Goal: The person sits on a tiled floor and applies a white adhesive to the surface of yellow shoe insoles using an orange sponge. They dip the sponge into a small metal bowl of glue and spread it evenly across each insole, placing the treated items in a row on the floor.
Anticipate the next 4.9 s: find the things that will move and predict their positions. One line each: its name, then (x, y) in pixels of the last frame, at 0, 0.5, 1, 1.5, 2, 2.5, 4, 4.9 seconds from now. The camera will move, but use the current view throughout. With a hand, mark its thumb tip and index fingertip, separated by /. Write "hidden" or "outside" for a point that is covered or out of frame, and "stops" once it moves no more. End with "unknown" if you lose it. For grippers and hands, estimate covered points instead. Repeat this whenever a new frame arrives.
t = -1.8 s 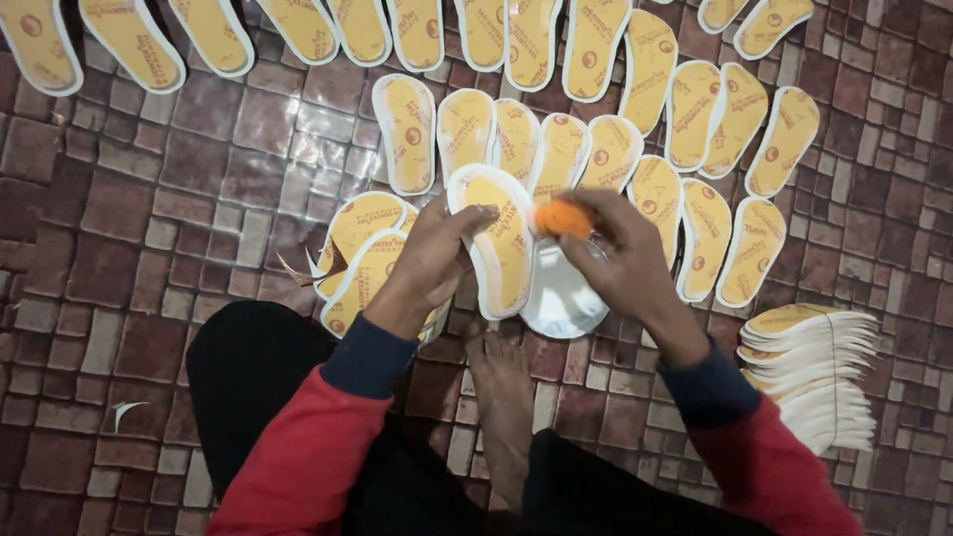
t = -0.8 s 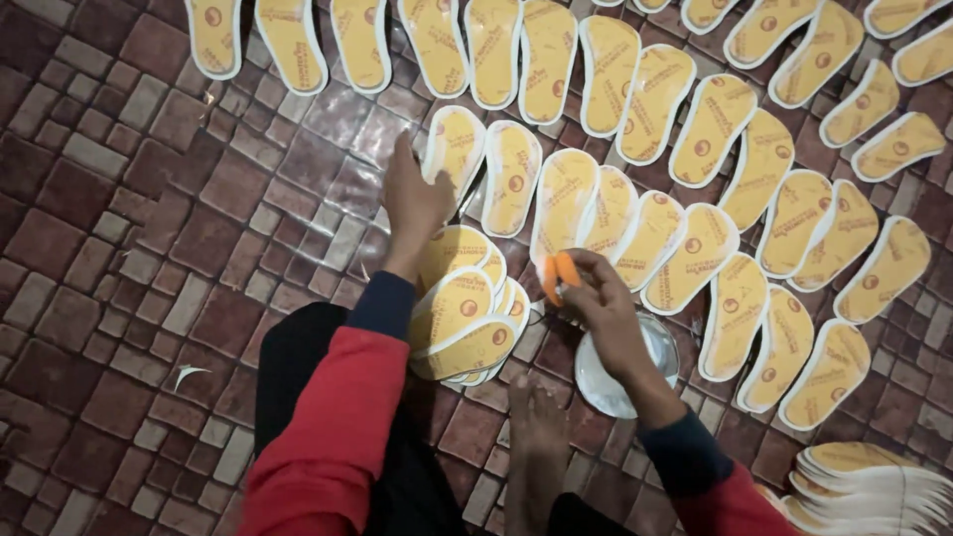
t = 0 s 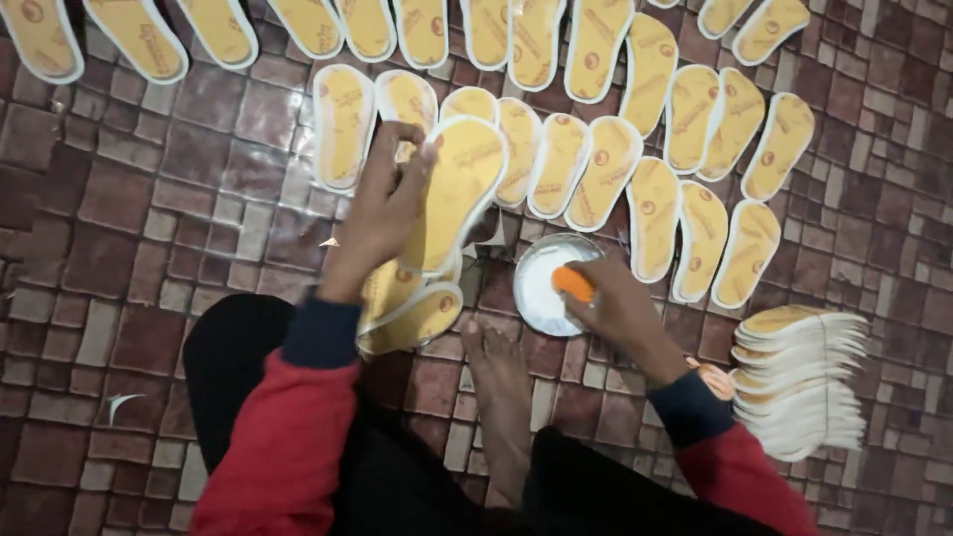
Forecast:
orange sponge applicator: (572, 283) (647, 286) (579, 247) (592, 225) (555, 236) (563, 239) (590, 222) (565, 236)
yellow insole with white rim: (456, 194) (511, 198) (540, 216) (500, 220) (508, 245) (494, 203) (527, 261) (505, 237)
left hand: (420, 149)/(424, 140) (494, 212)/(486, 176) (523, 236)/(529, 193) (510, 209)/(487, 166) (522, 227)/(504, 191) (517, 236)/(508, 196) (556, 261)/(551, 223) (499, 214)/(500, 190)
right hand: (568, 298)/(567, 264) (640, 305)/(648, 269) (574, 276)/(584, 229) (606, 221)/(595, 193) (553, 257)/(549, 224) (577, 244)/(566, 218) (585, 241)/(584, 193) (569, 258)/(557, 220)

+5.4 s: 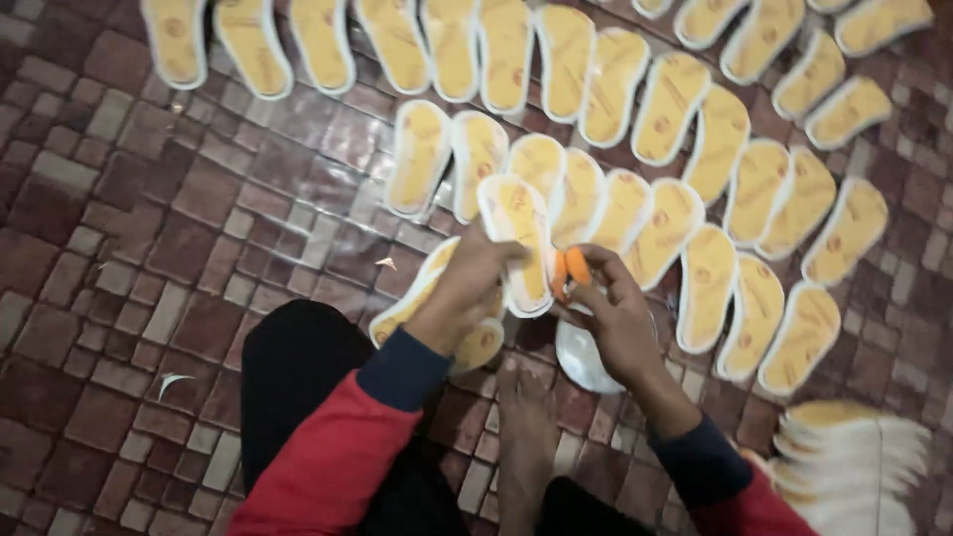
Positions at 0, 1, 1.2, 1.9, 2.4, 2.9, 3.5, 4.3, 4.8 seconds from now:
orange sponge applicator: (567, 272) (603, 298) (629, 317) (615, 344) (695, 370) (644, 305) (655, 288) (601, 304) (605, 304)
yellow insole with white rim: (517, 244) (357, 145) stops
yellow insole with white rim: (417, 299) (441, 303) (446, 304) (517, 309) (552, 310) (571, 294) (572, 289) (552, 313) (542, 269)
left hand: (534, 248)/(518, 205) (464, 302)/(431, 268) (466, 299)/(442, 261) (520, 251)/(529, 250) (557, 301)/(551, 268) (563, 304)/(563, 266) (556, 293)/(544, 231) (560, 300)/(562, 262) (557, 291)/(550, 264)
right hand: (571, 287)/(572, 255) (607, 304)/(609, 275) (634, 324)/(637, 292) (609, 360)/(609, 328) (675, 385)/(693, 351) (626, 321)/(648, 285) (677, 289)/(656, 268) (596, 322)/(599, 289) (617, 317)/(618, 282)

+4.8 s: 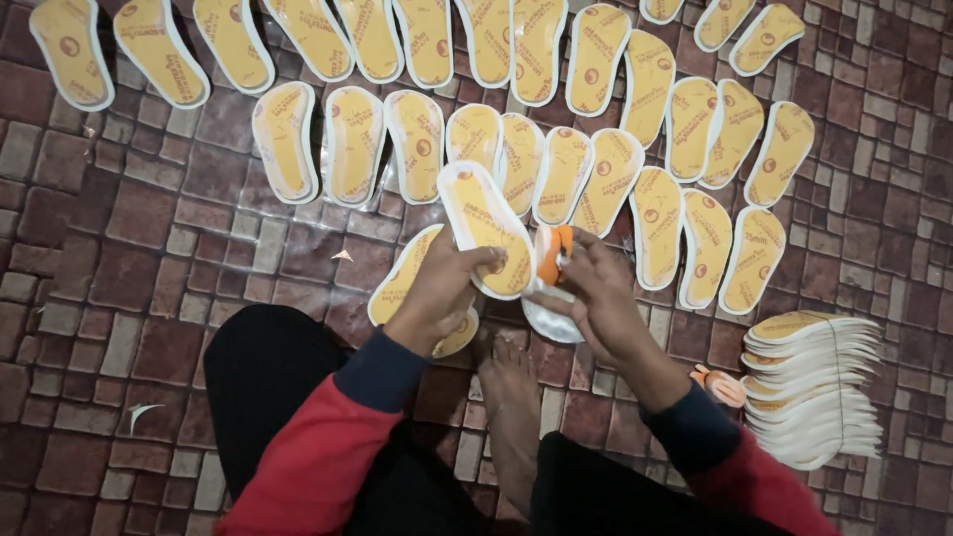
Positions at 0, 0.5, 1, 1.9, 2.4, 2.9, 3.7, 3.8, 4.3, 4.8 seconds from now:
orange sponge applicator: (552, 253) (537, 275) (573, 242) (513, 271) (503, 237) (364, 187) (227, 160) (239, 152) (430, 152) (578, 264)
yellow insole with white rim: (485, 229) (489, 227) (473, 231) (475, 249) (464, 225) (331, 166) (214, 150) (214, 153) (222, 168) (222, 168)
left hand: (503, 248)/(494, 224) (506, 250)/(497, 225) (479, 227)/(454, 188) (473, 219)/(462, 199) (451, 196)/(446, 187) (322, 197)/(298, 162) (198, 177)/(165, 149) (191, 177)/(153, 152) (424, 244)/(402, 227) (435, 281)/(404, 247)
right hand: (564, 263)/(563, 230) (554, 290)/(533, 259) (580, 258)/(584, 217) (526, 287)/(508, 255) (513, 247)/(498, 217) (370, 193)/(355, 164) (228, 159)/(220, 143) (238, 156)/(229, 136) (425, 150)/(426, 134) (571, 281)/(566, 250)

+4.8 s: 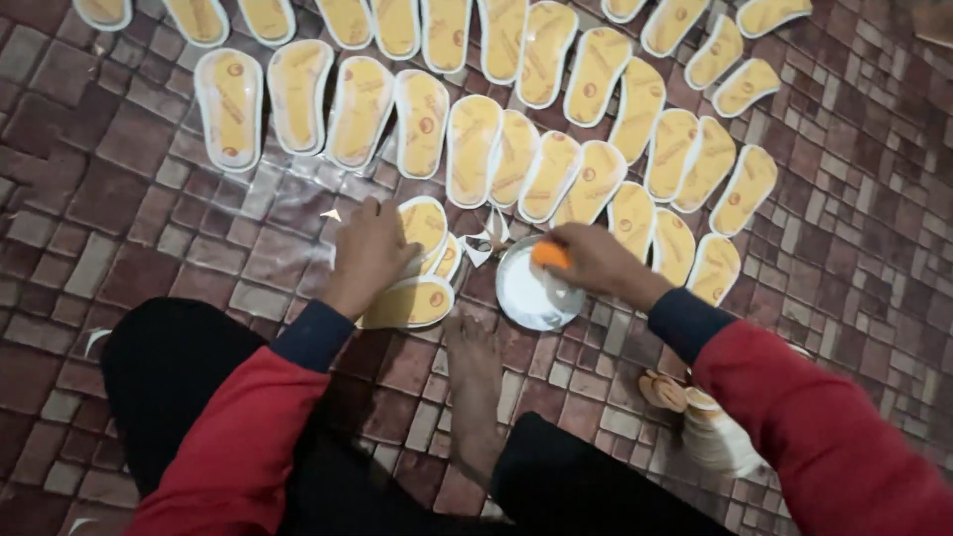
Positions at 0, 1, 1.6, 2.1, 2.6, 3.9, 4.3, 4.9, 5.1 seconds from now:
orange sponge applicator: (551, 255) (536, 219) (482, 277) (482, 237) (501, 195) (479, 209) (473, 184) (462, 160) (461, 184)
yellow insole with white rim: (410, 246) (465, 221) (456, 199) (454, 198) (423, 203) (427, 205) (421, 172) (422, 168) (409, 161)
left hand: (418, 249)/(392, 212) (474, 244)/(463, 201) (454, 223)/(449, 188) (453, 225)/(448, 183) (413, 186)/(377, 140) (434, 208)/(421, 178) (439, 209)/(425, 175) (437, 210)/(428, 183) (426, 197)/(413, 168)
right hand: (543, 269)/(543, 241) (532, 235)/(531, 195) (486, 295)/(469, 264) (486, 261)/(473, 220) (500, 202)/(496, 167) (481, 213)/(480, 185) (475, 197)/(469, 162) (466, 180)/(449, 137) (468, 199)/(445, 168)

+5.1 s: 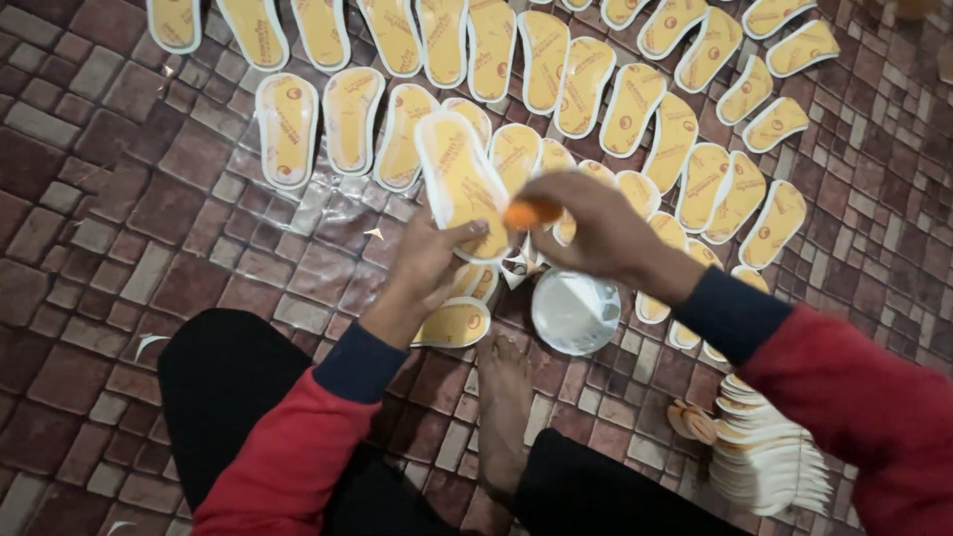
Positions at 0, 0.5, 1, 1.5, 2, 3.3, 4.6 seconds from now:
orange sponge applicator: (529, 214) (520, 260) (529, 182) (521, 174) (517, 215) (358, 151) (403, 112)
yellow insole with white rim: (463, 186) (455, 186) (473, 231) (482, 236) (459, 222) (337, 143) (220, 131)
left hand: (487, 224)/(473, 194) (484, 218)/(467, 192) (478, 207)/(468, 198) (479, 214)/(469, 189) (452, 189)/(446, 171) (308, 151)/(279, 119) (350, 139)/(353, 127)
right hand: (533, 229)/(516, 199) (523, 276)/(507, 245) (526, 202)/(517, 156) (519, 195)/(502, 162) (518, 234)/(502, 196) (355, 154)/(346, 131) (391, 114)/(394, 104)

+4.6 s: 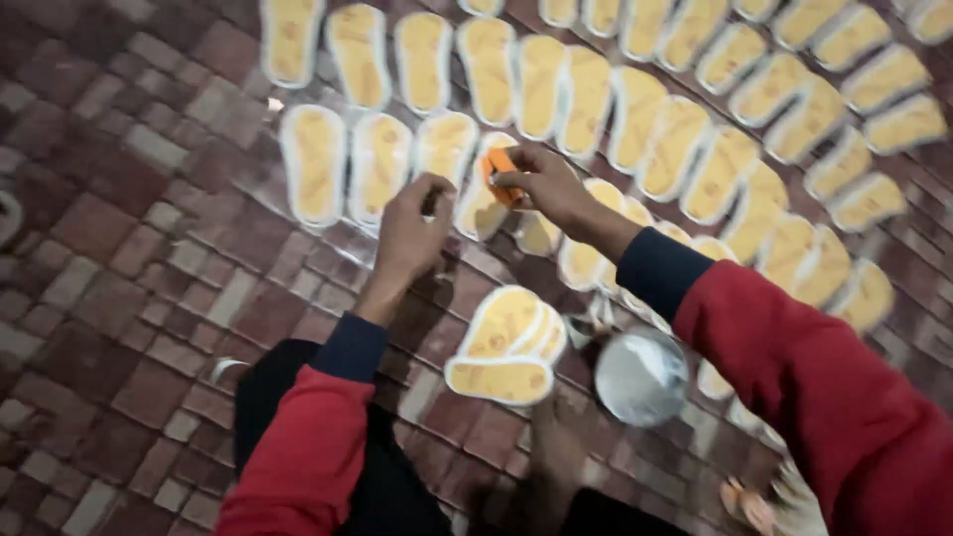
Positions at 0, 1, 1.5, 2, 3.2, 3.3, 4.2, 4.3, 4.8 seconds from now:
orange sponge applicator: (502, 176) (677, 360) (666, 328) (658, 353) (696, 296) (675, 324) (697, 296) (688, 298) (683, 277)
yellow insole with white rim: (499, 326) (561, 318) (577, 303) (598, 288) (619, 287) (618, 282) (610, 290) (598, 295) (609, 319)
left hand: (449, 199)/(452, 187) (590, 332)/(542, 277) (610, 308)/(567, 260) (606, 303)/(563, 262) (605, 317)/(602, 270) (607, 312)/(603, 264) (611, 283)/(593, 240) (610, 280)/(591, 255) (625, 307)/(611, 267)
right hand: (492, 179)/(492, 164) (677, 374)/(670, 348) (663, 344)/(661, 316) (653, 370)/(648, 334) (684, 314)/(699, 273) (668, 343)/(671, 306) (686, 314)/(696, 277) (681, 315)/(687, 277) (679, 295)/(676, 263)

